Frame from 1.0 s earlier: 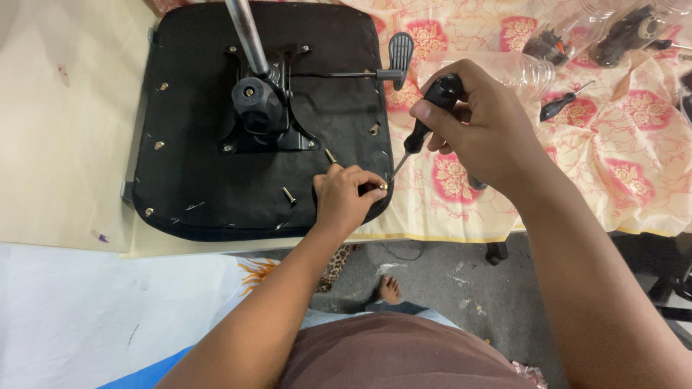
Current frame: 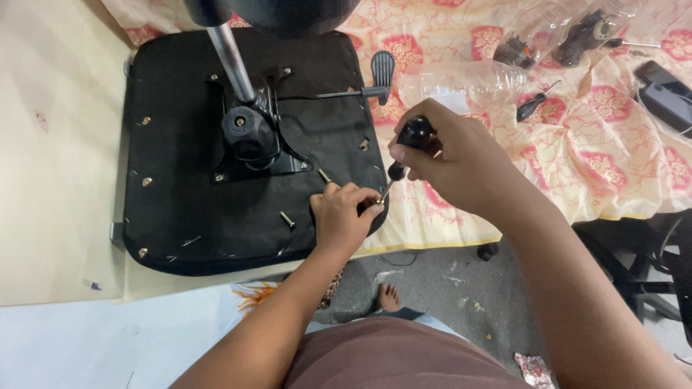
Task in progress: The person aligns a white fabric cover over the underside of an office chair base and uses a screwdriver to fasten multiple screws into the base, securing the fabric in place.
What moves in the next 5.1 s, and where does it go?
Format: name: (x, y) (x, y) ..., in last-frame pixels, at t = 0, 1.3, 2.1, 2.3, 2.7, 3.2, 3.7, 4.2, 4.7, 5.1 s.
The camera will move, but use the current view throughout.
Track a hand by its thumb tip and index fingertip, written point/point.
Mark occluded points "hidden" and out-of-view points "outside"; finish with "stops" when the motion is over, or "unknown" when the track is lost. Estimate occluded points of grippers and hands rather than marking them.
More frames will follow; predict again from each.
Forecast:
large black-handled screwdriver: (405, 155) (394, 159) (392, 166) (391, 167) (390, 170) (388, 165) (380, 166) (383, 180) (377, 143) (378, 149)
right hand: (392, 150)/(405, 135) (374, 159)/(406, 144) (374, 141)/(395, 123) (367, 149)/(386, 125) (387, 176)/(393, 157) (382, 156)/(409, 156) (380, 175)/(381, 160) (377, 158)/(414, 158) (356, 145)/(396, 139) (357, 138)/(375, 133)

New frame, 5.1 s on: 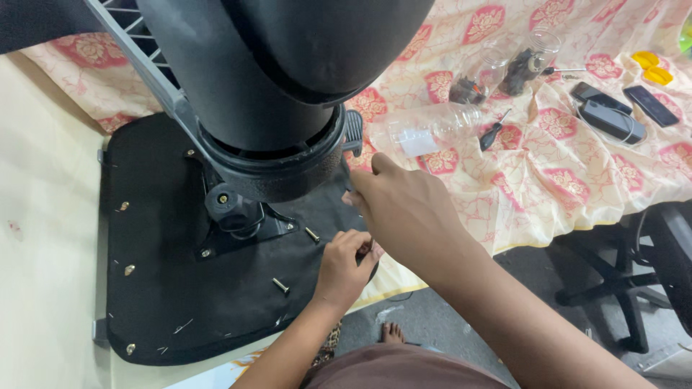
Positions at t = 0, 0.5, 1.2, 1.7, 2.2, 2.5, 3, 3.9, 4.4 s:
large black-handled screwdriver: (370, 204) (371, 209) (376, 218) (376, 215) (375, 208) (376, 207) (378, 206) (387, 203) (383, 209)
left hand: (382, 248)/(375, 246) (385, 230)/(383, 226) (392, 222)/(384, 217) (391, 224)/(382, 218) (392, 223)/(380, 214) (391, 224)/(386, 213) (390, 223)/(383, 208) (390, 227)/(378, 207) (390, 233)/(383, 211)
right hand: (350, 199)/(365, 192) (347, 217)/(389, 192) (369, 225)/(368, 204) (375, 210)/(375, 188) (361, 205)/(388, 192) (363, 213)/(373, 179) (365, 211)/(375, 178) (365, 210)/(392, 176) (376, 224)/(380, 185)

